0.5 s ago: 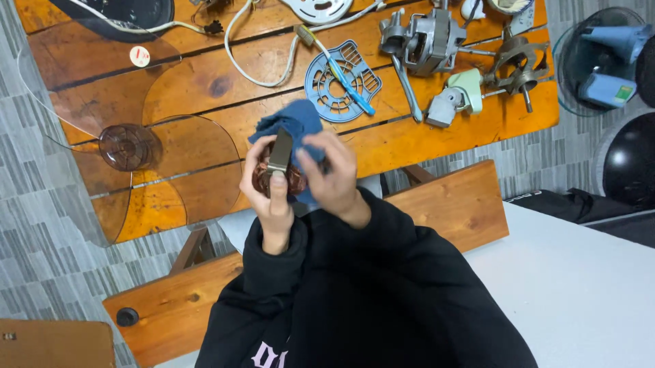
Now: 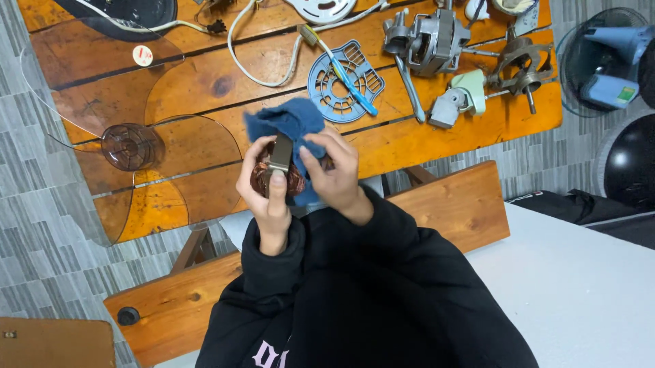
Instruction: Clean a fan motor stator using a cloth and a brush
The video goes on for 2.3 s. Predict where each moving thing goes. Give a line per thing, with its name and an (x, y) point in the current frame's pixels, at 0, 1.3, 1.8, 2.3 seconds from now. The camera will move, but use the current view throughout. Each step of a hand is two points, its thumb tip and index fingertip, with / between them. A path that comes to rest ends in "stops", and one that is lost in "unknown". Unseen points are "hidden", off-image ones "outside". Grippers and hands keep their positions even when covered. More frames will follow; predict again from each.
fan motor stator with copper windings: (279, 167) (264, 159) (276, 150) (302, 146)
blue cloth: (294, 128) (306, 161) (302, 136) (281, 113)
left hand: (277, 172)/(273, 138) (268, 177)/(244, 146) (287, 159)/(253, 135) (329, 153)/(262, 136)
right hand: (303, 148)/(304, 140) (297, 192)/(300, 183) (315, 148)/(313, 113) (311, 158)/(323, 134)

